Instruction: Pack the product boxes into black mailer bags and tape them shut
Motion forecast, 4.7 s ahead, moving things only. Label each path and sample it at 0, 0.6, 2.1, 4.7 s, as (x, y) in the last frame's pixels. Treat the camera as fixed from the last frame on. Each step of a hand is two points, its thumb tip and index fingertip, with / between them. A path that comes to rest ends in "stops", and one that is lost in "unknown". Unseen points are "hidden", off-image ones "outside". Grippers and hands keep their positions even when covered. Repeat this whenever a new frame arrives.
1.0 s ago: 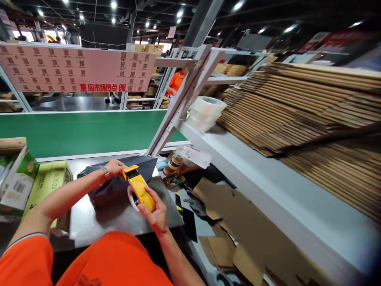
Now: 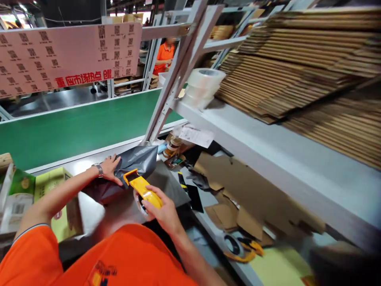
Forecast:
box wrapped in black mailer bag: (122, 171) (123, 170) (132, 181) (126, 190)
yellow tape dispenser: (150, 209) (158, 231) (174, 182) (122, 174)
left hand: (119, 177)/(121, 158) (117, 169)/(121, 162) (103, 176)/(97, 167) (88, 186)/(88, 186)

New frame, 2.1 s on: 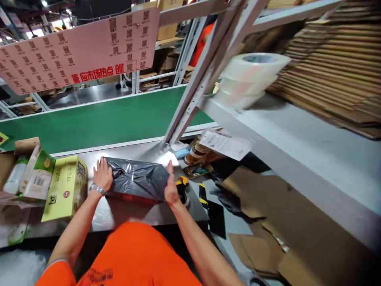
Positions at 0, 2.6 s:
box wrapped in black mailer bag: (136, 180) (129, 187)
yellow tape dispenser: (182, 191) (123, 169)
left hand: (109, 169)/(105, 160) (95, 175)/(96, 175)
right hand: (157, 176)/(152, 164) (122, 171)/(121, 163)

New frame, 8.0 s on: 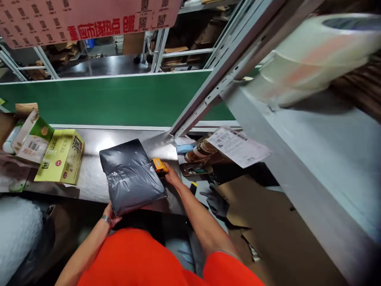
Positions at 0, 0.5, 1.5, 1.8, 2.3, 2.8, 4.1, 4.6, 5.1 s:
box wrapped in black mailer bag: (131, 176) (124, 170) (109, 156) (107, 160) (103, 163) (93, 172) hidden hidden (131, 145)
yellow tape dispenser: (160, 168) (156, 186) (137, 193) (139, 177) (91, 207) (114, 230) (134, 187) (136, 179) (166, 149)
right hand: (164, 175)/(158, 164) (159, 198)/(156, 187) (143, 197)/(143, 188) (143, 183)/(143, 180) (89, 210)/(92, 197) (113, 245)/(116, 221) (134, 196)/(136, 188) (136, 191)/(140, 183) (170, 153)/(171, 145)

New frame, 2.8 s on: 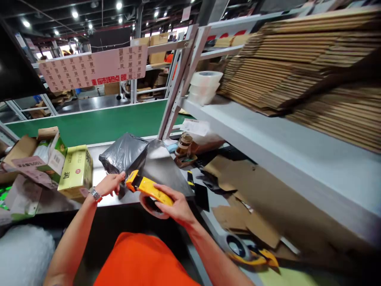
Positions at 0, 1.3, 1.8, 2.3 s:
box wrapped in black mailer bag: (124, 156) hidden hidden (138, 147)
yellow tape dispenser: (150, 193) (152, 171) (150, 168) (164, 144)
right hand: (153, 203)/(149, 187) (153, 179)/(153, 170) (153, 177)/(154, 169) (168, 145)/(166, 142)

